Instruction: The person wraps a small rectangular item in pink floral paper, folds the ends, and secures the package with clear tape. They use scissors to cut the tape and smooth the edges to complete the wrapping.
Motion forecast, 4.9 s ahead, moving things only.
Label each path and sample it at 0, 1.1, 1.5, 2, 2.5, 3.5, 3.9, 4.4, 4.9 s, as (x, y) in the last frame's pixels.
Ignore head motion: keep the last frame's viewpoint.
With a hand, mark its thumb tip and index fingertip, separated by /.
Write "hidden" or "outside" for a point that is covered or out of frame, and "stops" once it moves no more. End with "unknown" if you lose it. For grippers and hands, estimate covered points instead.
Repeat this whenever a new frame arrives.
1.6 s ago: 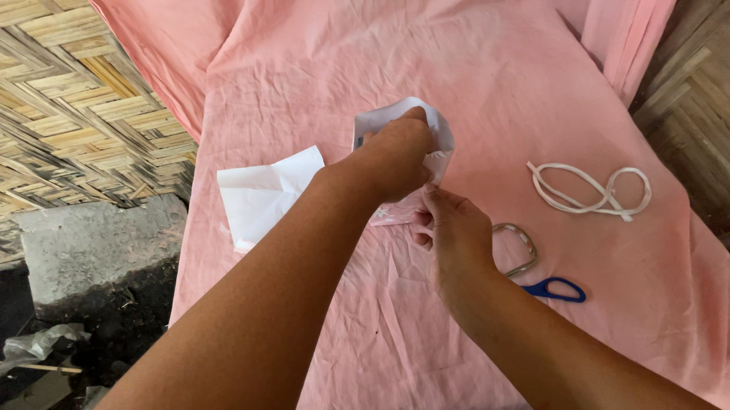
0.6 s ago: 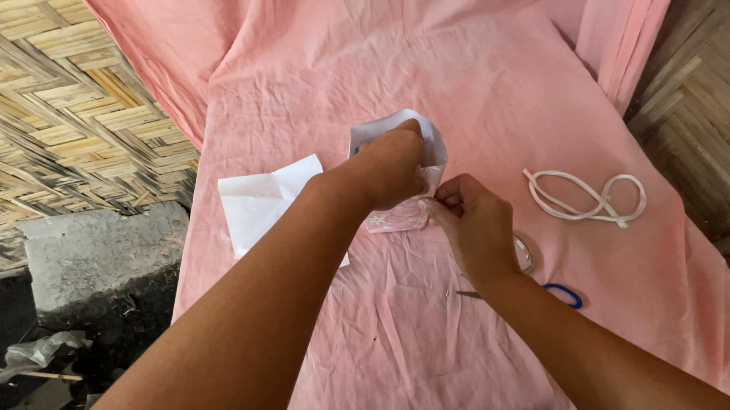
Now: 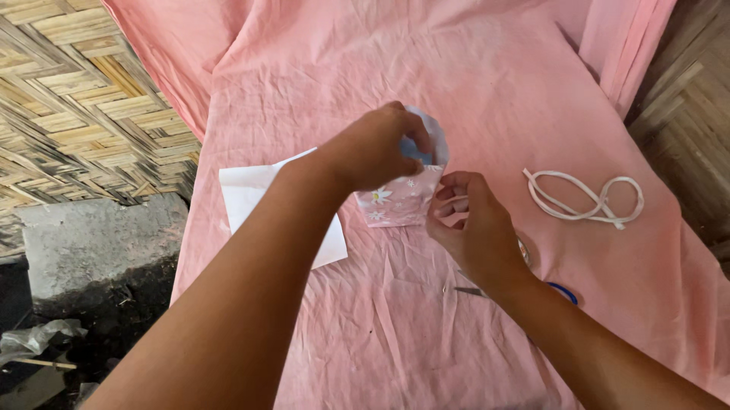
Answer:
blue box in pink floral wrapping paper: (404, 180) (389, 173) (392, 173) (393, 170) (394, 169) (398, 169) (399, 167) (397, 170) (395, 172)
left hand: (414, 172)/(420, 155) (381, 201)/(348, 180) (388, 191)/(349, 167) (390, 192)/(350, 166) (397, 185)/(351, 170) (379, 187)/(361, 178) (392, 189)/(381, 183) (377, 198)/(378, 194) (377, 191)/(340, 164)
right hand: (428, 215)/(447, 183) (425, 185)/(428, 177) (419, 185)/(428, 178) (412, 187)/(426, 182) (407, 178)/(431, 180) (404, 182)/(440, 153) (404, 185)/(441, 156) (399, 179)/(442, 155) (404, 185)/(442, 155)

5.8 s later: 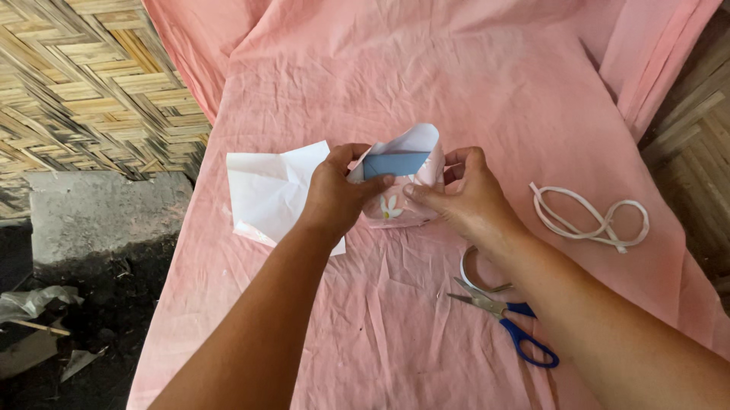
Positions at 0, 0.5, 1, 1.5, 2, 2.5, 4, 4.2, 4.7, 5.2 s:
left hand: (390, 179)/(377, 153) (389, 187)/(374, 152) (404, 209)/(370, 153) (416, 210)/(379, 153) (416, 207)/(379, 156) (410, 204)/(375, 154) (408, 198)/(371, 156) (408, 195)/(372, 158) (412, 198)/(374, 160) (414, 201)/(375, 159)
right hand: (409, 191)/(448, 158) (404, 186)/(425, 152) (405, 186)/(427, 153) (406, 186)/(428, 156) (423, 164)/(452, 149) (423, 184)/(428, 150) (434, 163)/(437, 151) (436, 163)/(438, 150) (435, 166)/(445, 163) (429, 174)/(444, 136)

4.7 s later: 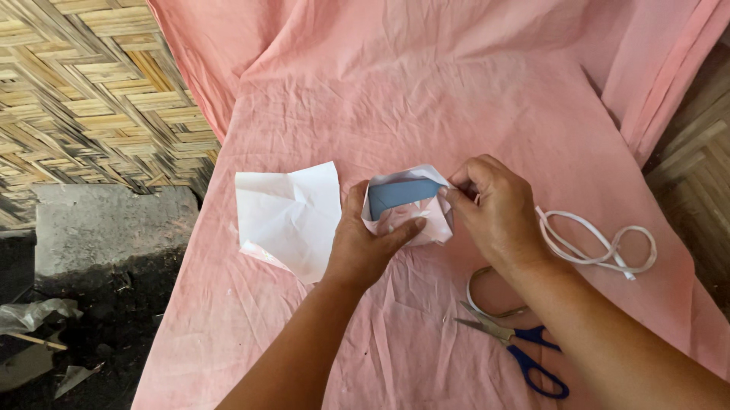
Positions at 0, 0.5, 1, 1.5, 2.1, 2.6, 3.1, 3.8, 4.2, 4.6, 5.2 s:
left hand: (422, 223)/(384, 183) (424, 225)/(386, 183) (420, 234)/(368, 188) (399, 231)/(393, 229) (397, 231)/(399, 219) (395, 223)/(376, 173) (402, 221)/(381, 177) (404, 226)/(382, 179) (421, 224)/(381, 170) (421, 226)/(384, 174) (436, 234)/(383, 182)
right hand: (445, 191)/(455, 188) (439, 199)/(454, 162) (422, 212)/(435, 178) (420, 210)/(438, 178) (423, 209)/(440, 177) (417, 212)/(444, 175) (438, 197)/(463, 175) (447, 201)/(460, 186) (439, 205)/(459, 188) (438, 210)/(456, 183) (445, 202)/(458, 190)

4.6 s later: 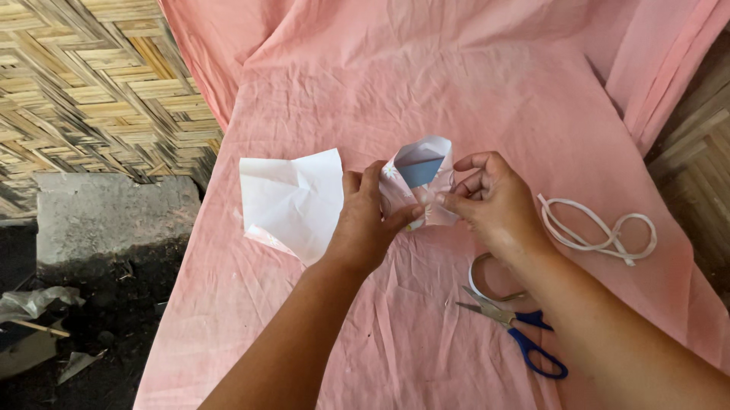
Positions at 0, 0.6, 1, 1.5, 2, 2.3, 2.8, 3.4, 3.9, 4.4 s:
blue box in pink floral wrapping paper: (419, 183) (421, 186) (420, 188) (424, 198) stops
left hand: (421, 211)/(384, 161) (436, 219)/(383, 168) (432, 219)/(383, 174) (436, 224)/(381, 174) (433, 226)/(381, 176) (433, 222)/(381, 181) stops
right hand: (438, 195)/(456, 170) (444, 188)/(457, 176) (450, 188)/(456, 176) (446, 190)/(456, 177) (448, 183)/(449, 166) (451, 173)/(454, 165) (450, 180)/(451, 169) (454, 171)/(450, 162) (447, 174)/(447, 166) (455, 182)/(444, 173)

